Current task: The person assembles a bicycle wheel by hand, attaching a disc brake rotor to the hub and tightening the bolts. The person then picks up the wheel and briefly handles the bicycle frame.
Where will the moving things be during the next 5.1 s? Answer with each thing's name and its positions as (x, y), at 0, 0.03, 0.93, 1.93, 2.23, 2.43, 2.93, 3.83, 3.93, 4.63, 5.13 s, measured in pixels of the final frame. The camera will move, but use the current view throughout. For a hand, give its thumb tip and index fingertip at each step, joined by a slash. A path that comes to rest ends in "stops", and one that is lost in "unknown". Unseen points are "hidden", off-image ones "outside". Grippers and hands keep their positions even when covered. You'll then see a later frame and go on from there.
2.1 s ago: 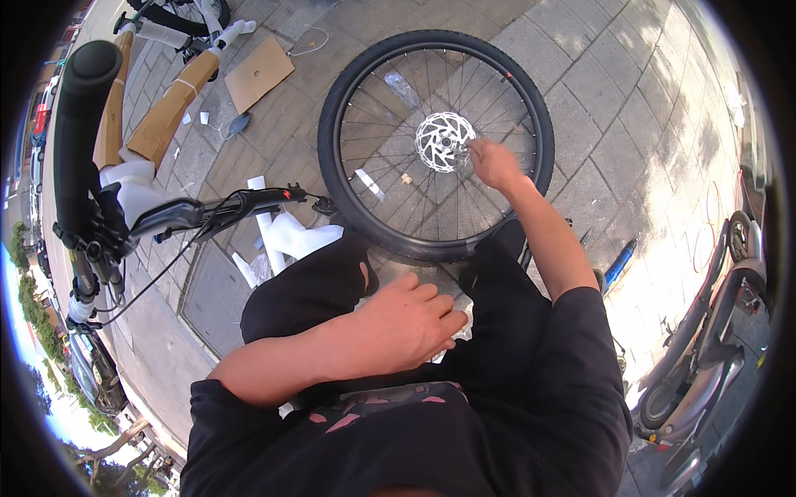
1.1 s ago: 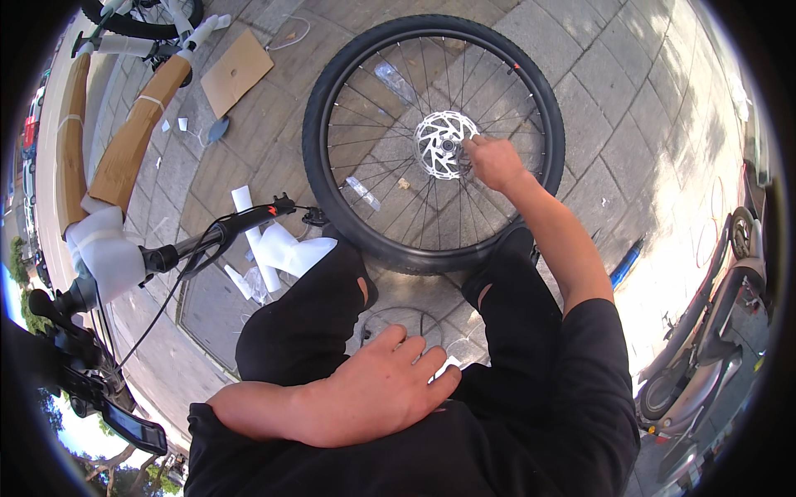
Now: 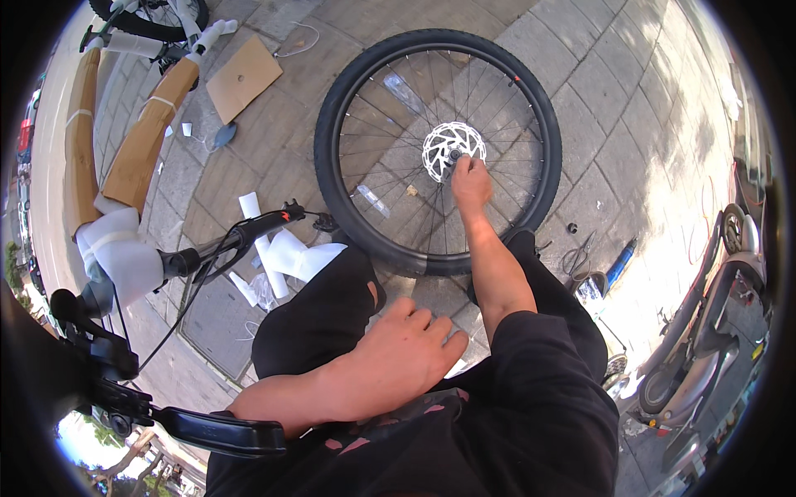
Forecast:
left hand: (435, 361)/(450, 341) (435, 360)/(449, 341) (455, 310)/(458, 299) (462, 298)/(465, 286) (459, 300)/(464, 286) (458, 302)/(463, 288) (456, 306)/(465, 292) (456, 303)/(462, 292) (456, 304)/(462, 292) (457, 310)/(465, 294) (451, 319)/(455, 308)

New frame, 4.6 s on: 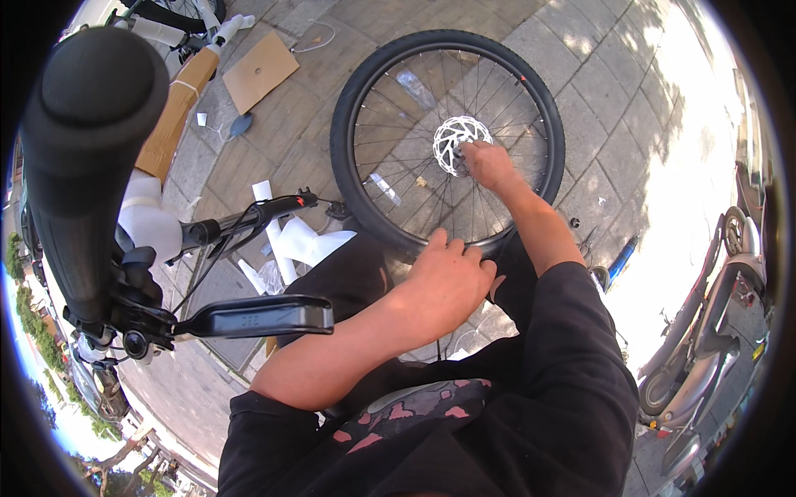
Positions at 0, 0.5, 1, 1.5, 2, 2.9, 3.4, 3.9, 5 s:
left hand: (467, 287)/(475, 273) (462, 296)/(465, 286) (455, 288)/(455, 280) (458, 288)/(466, 275) (465, 286)/(474, 271) (469, 290)/(478, 275) stops
right hand: (466, 156)/(468, 152) (460, 153)/(463, 156) (459, 152)/(460, 155) (463, 146)/(467, 149) (475, 139)/(476, 138) stops

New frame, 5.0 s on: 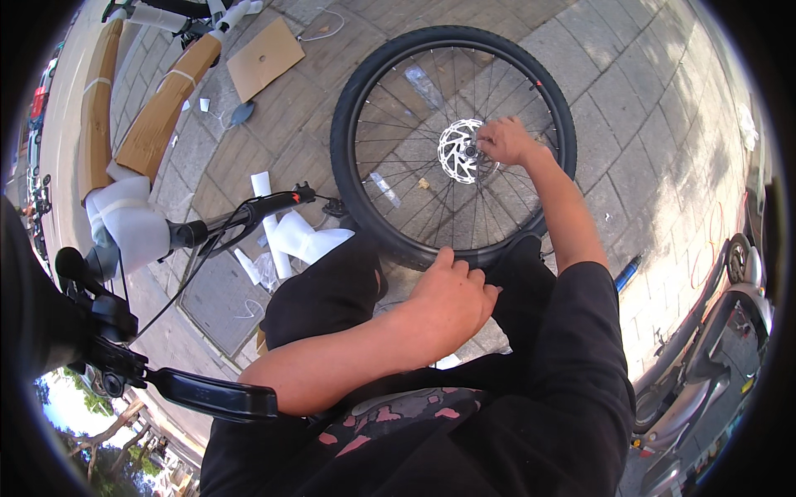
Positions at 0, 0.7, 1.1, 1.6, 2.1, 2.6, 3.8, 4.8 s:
right hand: (482, 146)/(481, 142) (479, 146)/(481, 147) (478, 144)/(479, 144) (482, 145)/(482, 144) (479, 145)/(478, 144) (478, 146)/(478, 146) (463, 112)/(466, 113) (475, 163)/(476, 164)

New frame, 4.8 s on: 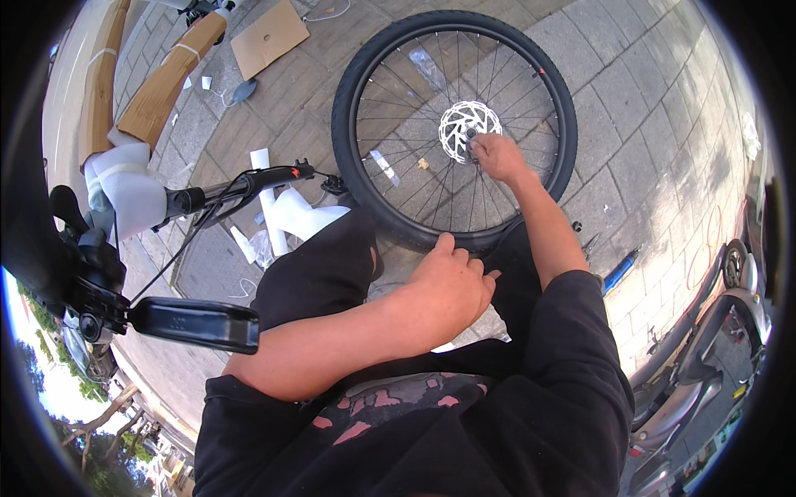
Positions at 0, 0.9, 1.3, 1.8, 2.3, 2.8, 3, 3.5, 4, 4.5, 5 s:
left hand: (463, 298)/(470, 284) (454, 300)/(468, 283) (454, 301)/(469, 283) (450, 289)/(461, 272) (457, 289)/(467, 275) (459, 289)/(468, 275) (459, 289)/(467, 275) (460, 289)/(467, 275) (457, 290)/(465, 276) (451, 281)/(461, 264) (459, 287)/(470, 271)
right hand: (476, 145)/(476, 146) (473, 142)/(477, 143) (470, 143)/(472, 144) (473, 143)/(473, 143) (477, 135)/(477, 135) (473, 126)/(474, 125) (475, 127)/(478, 127) (475, 125)/(477, 121) (471, 127)/(474, 127) (472, 125)/(474, 126) (484, 145)/(484, 143)

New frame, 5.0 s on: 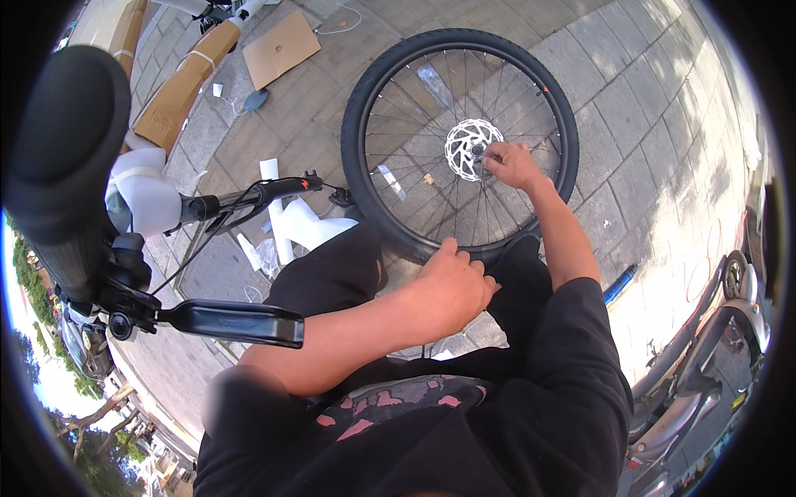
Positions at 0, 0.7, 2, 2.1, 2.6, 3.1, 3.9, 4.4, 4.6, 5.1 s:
black bicycle wheel with silver disc rotor: (463, 148) (463, 148) (463, 148) (463, 148) (463, 148) (463, 148) (461, 150) (452, 161) (443, 168) (558, 167)
left hand: (462, 300)/(473, 284) (464, 299)/(473, 284) (453, 310)/(462, 295) (451, 312)/(460, 297) (445, 314)/(449, 287) (451, 315)/(457, 294) (440, 335)/(451, 306) (459, 314)/(459, 297) (461, 333)/(458, 314) (425, 351)/(434, 329)
right hand: (489, 163)/(490, 160) (489, 161)/(489, 159) (481, 162)/(485, 163) (480, 161)/(484, 163) (479, 159)/(484, 158) (462, 224)/(463, 230) (439, 257)/(449, 254) (426, 257)/(440, 247) (424, 256)/(439, 237) (643, 275)/(605, 267)

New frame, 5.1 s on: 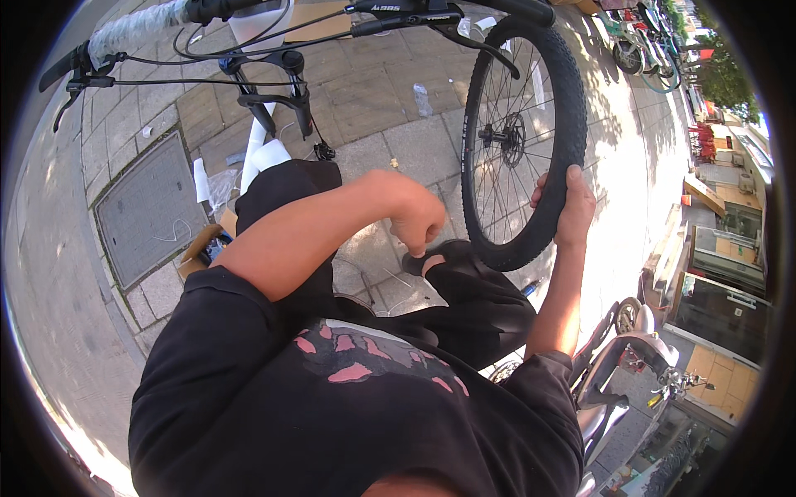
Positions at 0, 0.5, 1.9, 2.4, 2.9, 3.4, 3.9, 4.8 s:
black bicycle wheel with silver disc rotor: (520, 140) (496, 181) (495, 221) (496, 227) (491, 222) (495, 224) (492, 221) (476, 200)
left hand: (414, 252)/(416, 242) (417, 182)/(412, 171) (429, 163)/(425, 184) (436, 183)/(436, 175) (430, 183)/(424, 174) (432, 175)/(417, 188) (428, 168)/(427, 184) (566, 230)/(569, 148)
right hand: (574, 166)/(550, 180) (573, 213)/(528, 218) (498, 311)/(474, 288) (500, 312)/(476, 286) (488, 310)/(472, 281) (492, 318)/(469, 288) (487, 312)/(474, 281) (496, 305)/(492, 288)

